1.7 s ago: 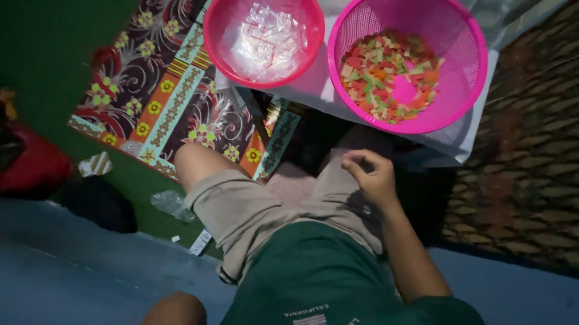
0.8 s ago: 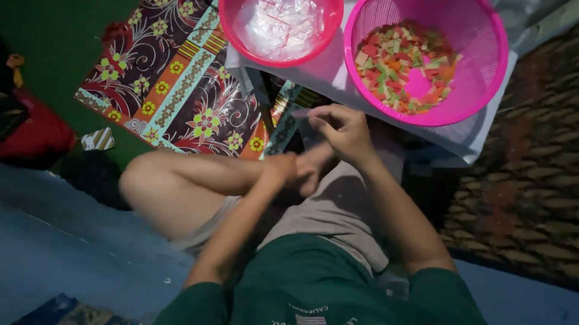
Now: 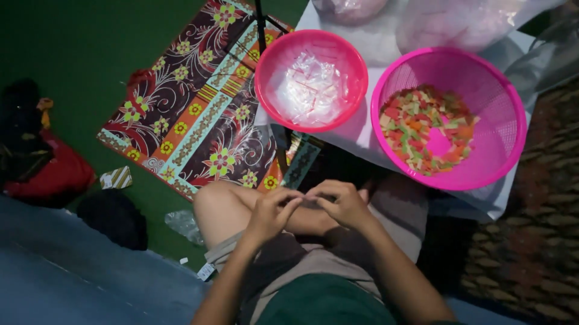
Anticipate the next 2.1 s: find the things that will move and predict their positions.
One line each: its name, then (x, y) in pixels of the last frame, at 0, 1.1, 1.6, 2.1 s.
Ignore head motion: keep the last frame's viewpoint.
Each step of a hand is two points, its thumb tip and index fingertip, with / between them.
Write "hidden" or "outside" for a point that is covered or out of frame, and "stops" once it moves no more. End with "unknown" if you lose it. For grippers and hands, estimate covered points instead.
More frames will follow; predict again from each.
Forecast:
small clear zip bag: (304, 200) (324, 241) (322, 253) (312, 249)
left hand: (301, 202)/(303, 195) (314, 240)/(317, 231) (310, 257)/(307, 252) (314, 260)/(311, 255)
right hand: (316, 200)/(309, 197) (336, 252)/(337, 241) (334, 266)/(337, 255) (317, 258)/(318, 250)

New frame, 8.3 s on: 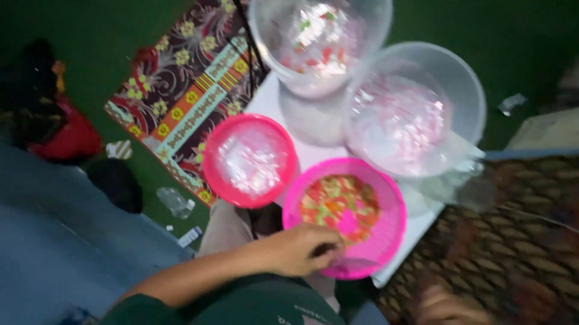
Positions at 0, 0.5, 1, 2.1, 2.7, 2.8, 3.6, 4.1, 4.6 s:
small clear zip bag: (348, 265) (297, 236) (198, 255) (222, 272) (188, 231) (198, 227) (180, 234) (116, 238) (172, 213)
left hand: (326, 258)/(336, 257) (272, 261)/(273, 250) (206, 274)/(199, 268) (208, 278)/(205, 278) (184, 230)/(181, 227) (199, 239)/(195, 233) (176, 248)/(177, 245) (104, 246)/(101, 238) (164, 213)/(165, 208)

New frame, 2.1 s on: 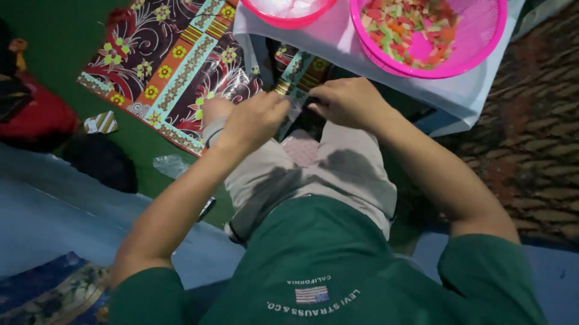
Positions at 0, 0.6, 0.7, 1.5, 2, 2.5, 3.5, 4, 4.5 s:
small clear zip bag: (297, 107) (248, 97) (255, 104) (235, 113) (184, 81) (239, 64) (245, 86) (245, 88) (234, 76)
left hand: (284, 106)/(281, 105) (246, 93)/(241, 94) (255, 115)/(250, 112) (230, 124)/(230, 125) (173, 84)/(170, 78) (232, 61)/(232, 59) (241, 96)/(243, 96) (244, 100)/(246, 101) (231, 81)/(233, 78)
right hand: (318, 104)/(315, 97) (423, 106)/(417, 102) (425, 106)/(419, 102) (422, 105)/(426, 90) (431, 106)/(434, 84) (439, 106)/(442, 81) (461, 120)/(463, 102) unknown

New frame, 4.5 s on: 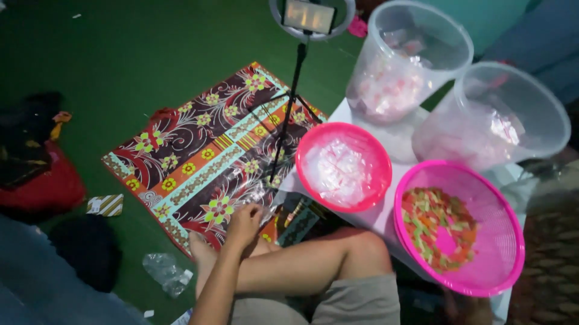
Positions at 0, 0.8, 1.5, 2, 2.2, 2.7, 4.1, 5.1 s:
small clear zip bag: (262, 209) (352, 292) (341, 265) (332, 242) (344, 224) (346, 187) (314, 241) (301, 251)
left hand: (259, 214)/(261, 211) (347, 296)/(350, 290) (333, 271)/(337, 264) (330, 249)/(328, 243) (337, 224)/(339, 220) (347, 197)/(347, 178) outside outside

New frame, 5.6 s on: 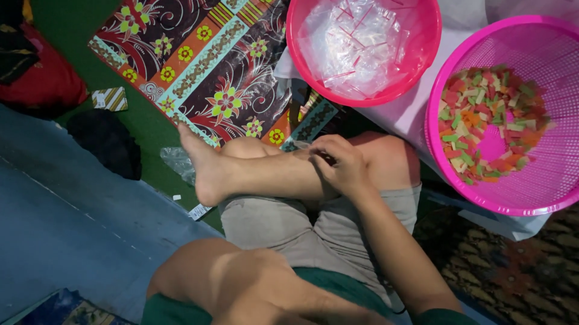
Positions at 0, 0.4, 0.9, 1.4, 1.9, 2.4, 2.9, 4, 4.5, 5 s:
small clear zip bag: (303, 148) (302, 150) (299, 152) (310, 163) (308, 173) (307, 178) (309, 179) (246, 133) stops
left hand: outside outside (376, 315)/outside (303, 178)/(299, 147) (306, 177)/(308, 172) (302, 179)/(304, 179) (301, 180)/(302, 175) (250, 137)/(246, 136) stops
right hand: (313, 156)/(310, 150) (312, 156)/(309, 151) (313, 161)/(311, 150) (314, 171)/(321, 152) (311, 175)/(311, 167) (309, 179)/(311, 180) (315, 177)/(315, 174) unknown

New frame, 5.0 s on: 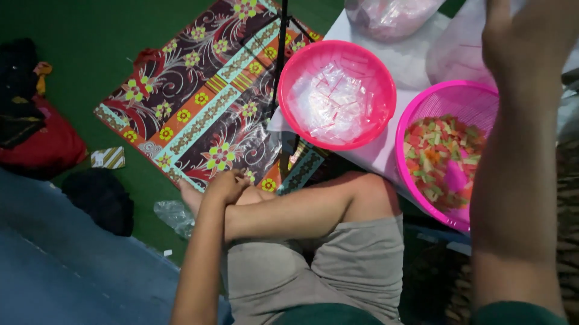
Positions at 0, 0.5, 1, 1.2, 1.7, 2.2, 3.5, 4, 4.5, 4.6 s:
small clear zip bag: (245, 180) hidden hidden hidden hidden hidden hidden hidden (260, 170) (265, 156)
left hand: (247, 182)/(243, 179) (247, 177)/(242, 176) (252, 174)/(248, 174) (253, 175)/(250, 178) (254, 171)/(256, 179) (251, 172)/(253, 179) (260, 178)/(256, 176) (259, 180)/(254, 179) (263, 171)/(261, 167) (266, 154)/(264, 150)
right hand: outside (332, 225)/(328, 214) (212, 295)/(199, 285) outside (318, 324)/(304, 301) outside (424, 181)/(426, 163) (434, 174)/(432, 165) (437, 163)/(435, 151) (442, 160)/(441, 144)

